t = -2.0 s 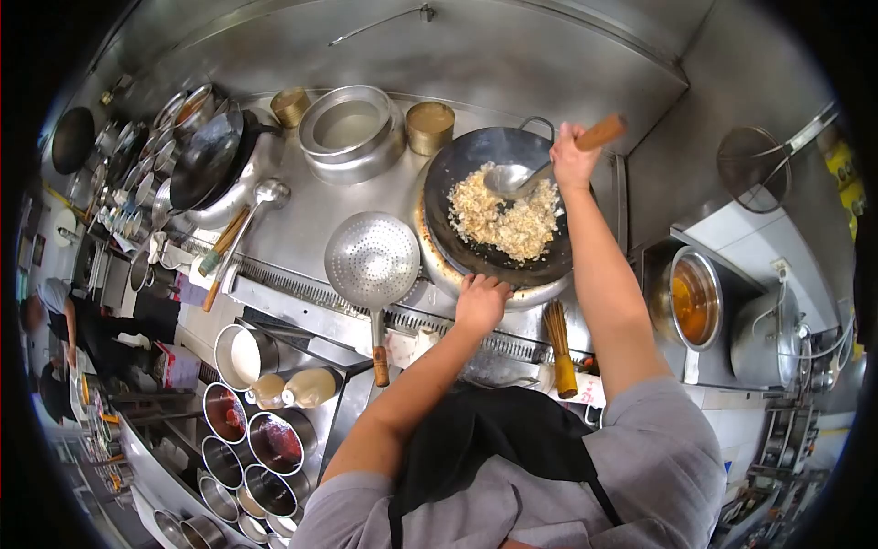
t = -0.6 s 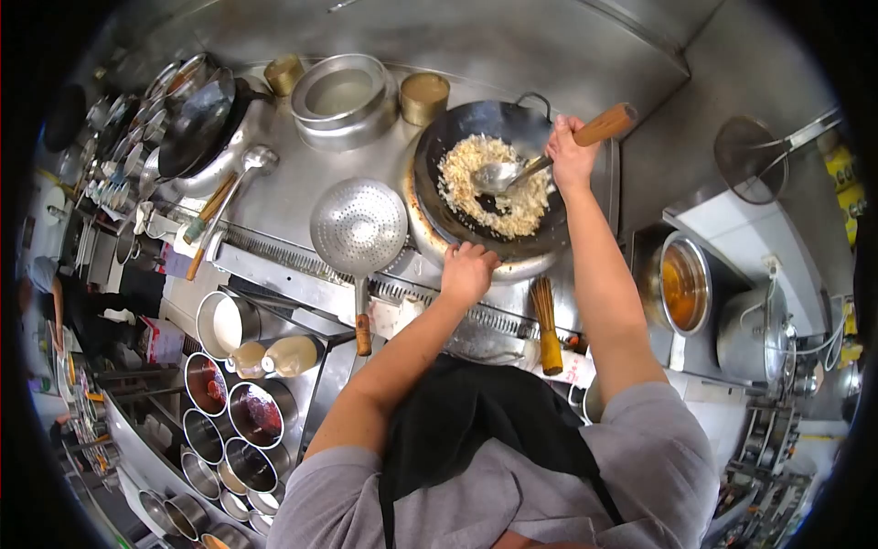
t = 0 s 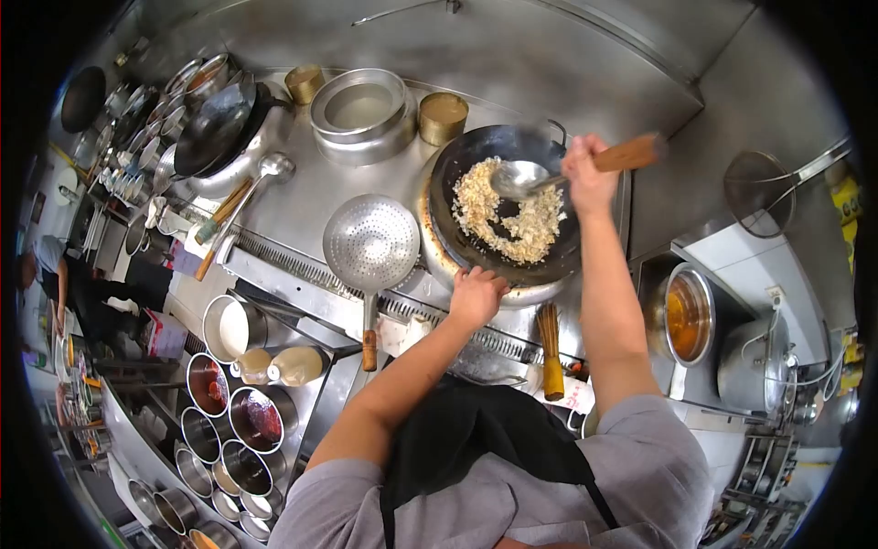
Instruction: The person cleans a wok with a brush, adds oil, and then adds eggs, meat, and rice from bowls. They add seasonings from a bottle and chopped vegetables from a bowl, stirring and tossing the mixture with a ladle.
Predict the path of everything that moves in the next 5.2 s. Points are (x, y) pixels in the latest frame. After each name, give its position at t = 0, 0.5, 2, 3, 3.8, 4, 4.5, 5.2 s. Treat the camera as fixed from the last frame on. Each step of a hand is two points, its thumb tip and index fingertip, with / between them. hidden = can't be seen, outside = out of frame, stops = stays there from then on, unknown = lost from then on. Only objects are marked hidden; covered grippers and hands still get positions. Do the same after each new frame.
black wok with fried rice: (509, 205) (511, 205) (512, 206) (503, 203) (511, 201) (504, 201) (517, 206) (497, 271)
steel ladle with wooden handle: (553, 178) (565, 174) (576, 208) (527, 183) (517, 158) (557, 205) (594, 225) (645, 251)
left hand: (504, 290)/(500, 290) (504, 286)/(499, 285) (496, 287)/(493, 285) (492, 285)/(489, 284) (493, 284)/(487, 283) (492, 284)/(487, 282) (495, 286)/(491, 283) (513, 346)/(492, 344)
right hand: (571, 133)/(579, 155) (575, 107)/(583, 125) (594, 133)/(598, 155) (512, 117)/(526, 143) (539, 128)/(543, 154) (554, 139)/(566, 155) (644, 167)/(643, 180) (758, 158)/(746, 182)

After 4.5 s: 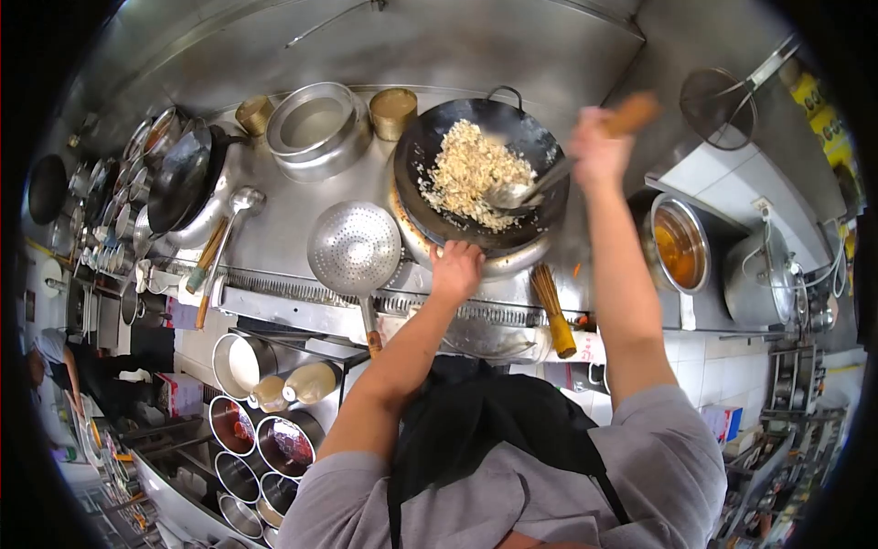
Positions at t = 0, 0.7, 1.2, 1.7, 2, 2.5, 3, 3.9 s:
black wok with fried rice: (481, 176) (474, 239) (455, 237) (453, 222) (453, 232) (446, 254) (460, 194) (490, 176)
steel ladle with wooden handle: (556, 172) (606, 179) (562, 153) (546, 172) (520, 162) (540, 158) (547, 163) (508, 135)
left hand: (480, 257)/(475, 255) (508, 307)/(487, 310) (488, 320)/(471, 322) (482, 308)/(467, 313) (467, 339)/(453, 340) (464, 355)/(451, 354) (482, 279)/(468, 284) (495, 255)/(482, 259)
right hand: (590, 104)/(592, 117) (691, 61)/(688, 87) (613, 40)/(615, 70) (607, 57)/(609, 85) (569, 66)/(576, 90) (599, 44)/(604, 71) (586, 62)/(589, 84) (496, 99)/(506, 113)

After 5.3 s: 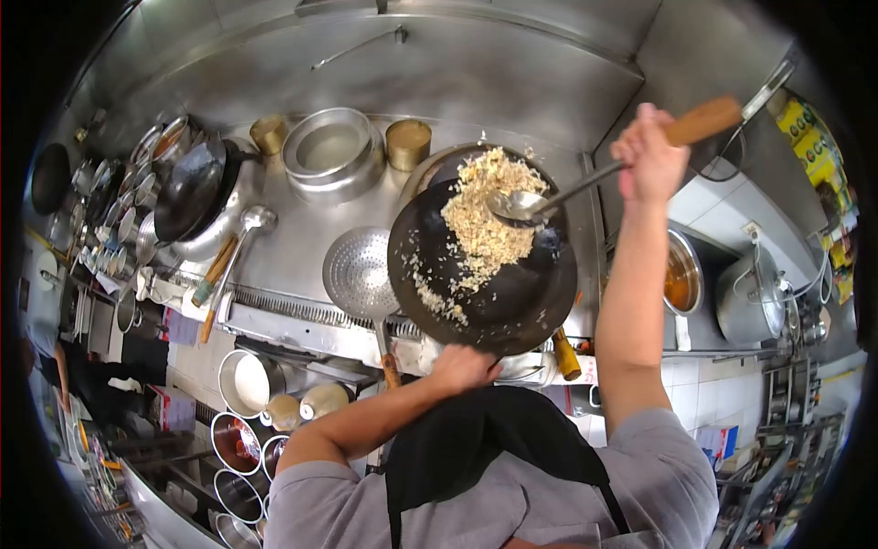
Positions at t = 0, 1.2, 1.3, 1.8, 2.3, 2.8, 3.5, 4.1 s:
black wok with fried rice: (483, 261) (489, 206) (491, 205) (488, 205) (488, 206) (488, 208) (488, 223) (484, 268)
steel ladle with wooden handle: (587, 181) (546, 281) (531, 253) (524, 232) (514, 227) (503, 257) (563, 321) (552, 284)
left hand: (498, 359)/(486, 355) (508, 284)/(495, 289) (509, 280)/(496, 286) (508, 281)/(497, 287) (507, 281)/(496, 286) (503, 284)/(493, 287) (513, 316)/(499, 316) (510, 364)/(495, 360)
right hand: (633, 109)/(639, 127) (576, 349)/(565, 331) (558, 313)/(551, 280) (550, 292)/(541, 253) (543, 288)/(533, 247) (542, 319)/(532, 282) (612, 387)/(598, 343) (578, 343)/(564, 342)

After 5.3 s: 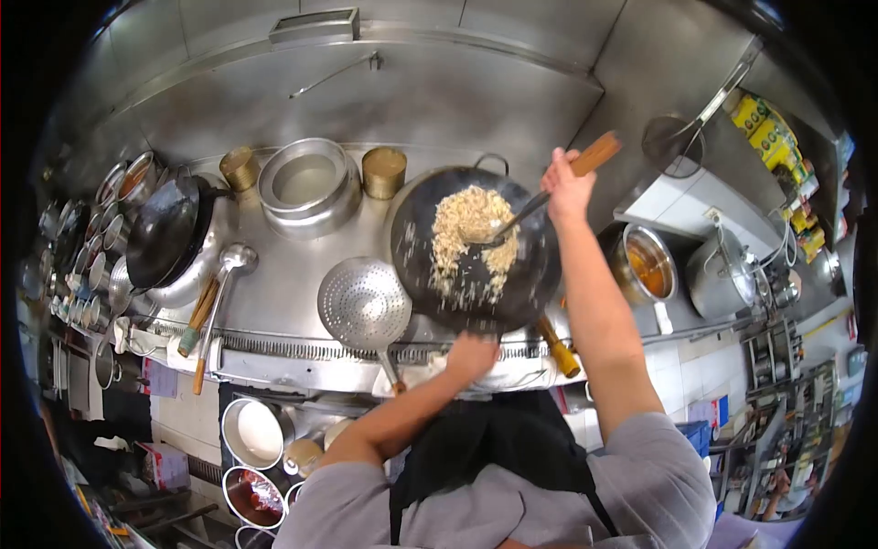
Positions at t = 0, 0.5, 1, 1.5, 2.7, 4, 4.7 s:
black wok with fried rice: (476, 250) (477, 263) (476, 284) (479, 252) (476, 229) (463, 232) (463, 232)
steel ladle with wooden handle: (530, 207) (558, 199) (566, 200) (531, 199) (517, 226) (529, 191) (524, 199)
left hand: (501, 352)/(490, 354) (514, 354)/(504, 357) (513, 373)/(504, 373) (515, 337)/(502, 342) (506, 301)/(498, 302) (503, 328)/(502, 290) (501, 330)/(499, 293)
right hand: (557, 151)/(565, 166) (591, 144)/(595, 157) (595, 126)/(599, 141) (520, 130)/(537, 141) (515, 185)/(524, 200) (525, 143)/(529, 159) (524, 173)/(531, 187)

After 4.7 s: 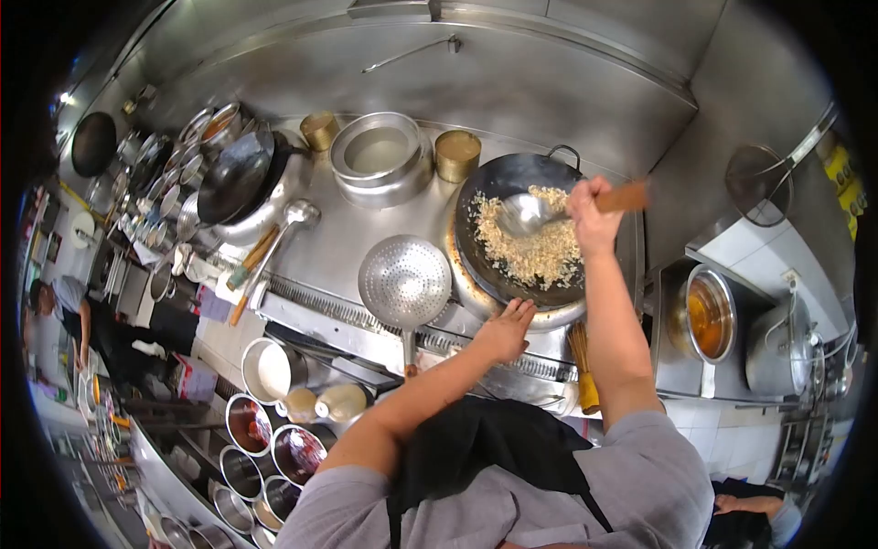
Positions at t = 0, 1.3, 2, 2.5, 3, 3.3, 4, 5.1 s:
steel ladle with wooden handle: (562, 211) (470, 452) (504, 443) (535, 385) (556, 339) (565, 316) hidden hidden
left hand: (521, 344)/(531, 306) outside outside outside outside outside outside outside
right hand: (566, 182)/(573, 199) (472, 418)/(471, 393) (481, 433)/(482, 409) (459, 403)/(456, 380) (490, 363)/(488, 341) (576, 331)/(579, 309) outside outside

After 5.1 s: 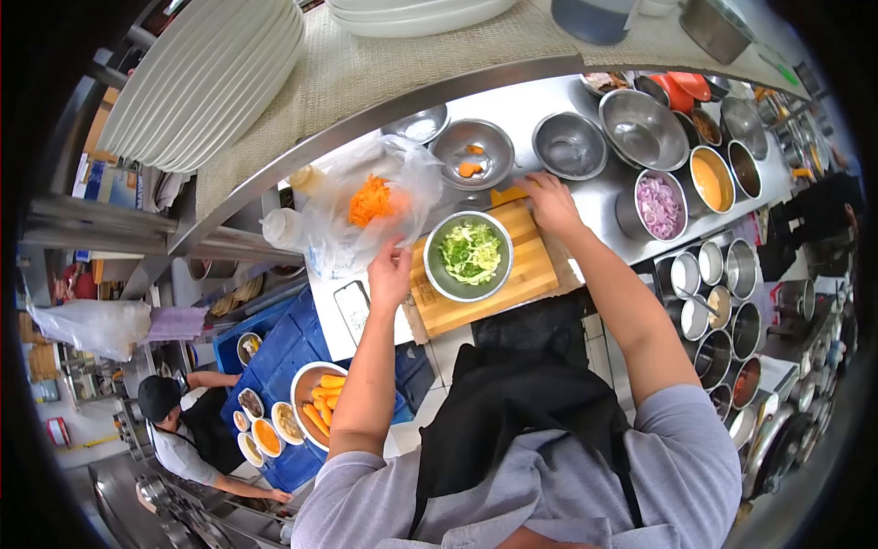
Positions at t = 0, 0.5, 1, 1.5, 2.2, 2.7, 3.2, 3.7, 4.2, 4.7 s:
steel bowl for chopped green vegetables: (468, 255) (444, 237) (740, 390) outside outside (740, 513) (762, 474) (753, 489) (708, 519) (652, 412)
left hand: (405, 252)/(400, 236) (422, 216)/(428, 195) (718, 400)/(734, 375) outside outside (743, 508)/(760, 503) (766, 470)/(772, 463) (755, 489)/(761, 481) (700, 526)/(712, 516) (636, 412)/(640, 398)
right hand: (538, 201)/(523, 184) (652, 506)/(657, 501) outside outside outside outside outside outside outside outside

